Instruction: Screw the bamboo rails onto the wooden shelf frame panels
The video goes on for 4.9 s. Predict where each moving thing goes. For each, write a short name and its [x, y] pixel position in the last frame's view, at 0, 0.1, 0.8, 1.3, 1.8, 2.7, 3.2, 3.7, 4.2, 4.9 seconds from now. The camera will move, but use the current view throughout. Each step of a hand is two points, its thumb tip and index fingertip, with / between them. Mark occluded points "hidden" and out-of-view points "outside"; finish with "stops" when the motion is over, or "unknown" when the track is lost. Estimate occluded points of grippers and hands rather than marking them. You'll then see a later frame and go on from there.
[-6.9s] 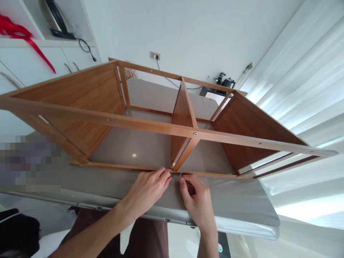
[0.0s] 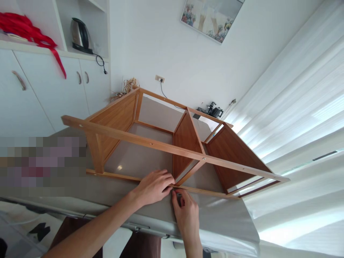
small metal hex key: [174, 190] [174, 189] [174, 190] [183, 190] [175, 194] [173, 193] stops
right hand: [176, 192]/[175, 195] [176, 192]/[175, 195] [175, 192]/[176, 196] [189, 198]/[182, 190] [179, 199]/[176, 197] stops

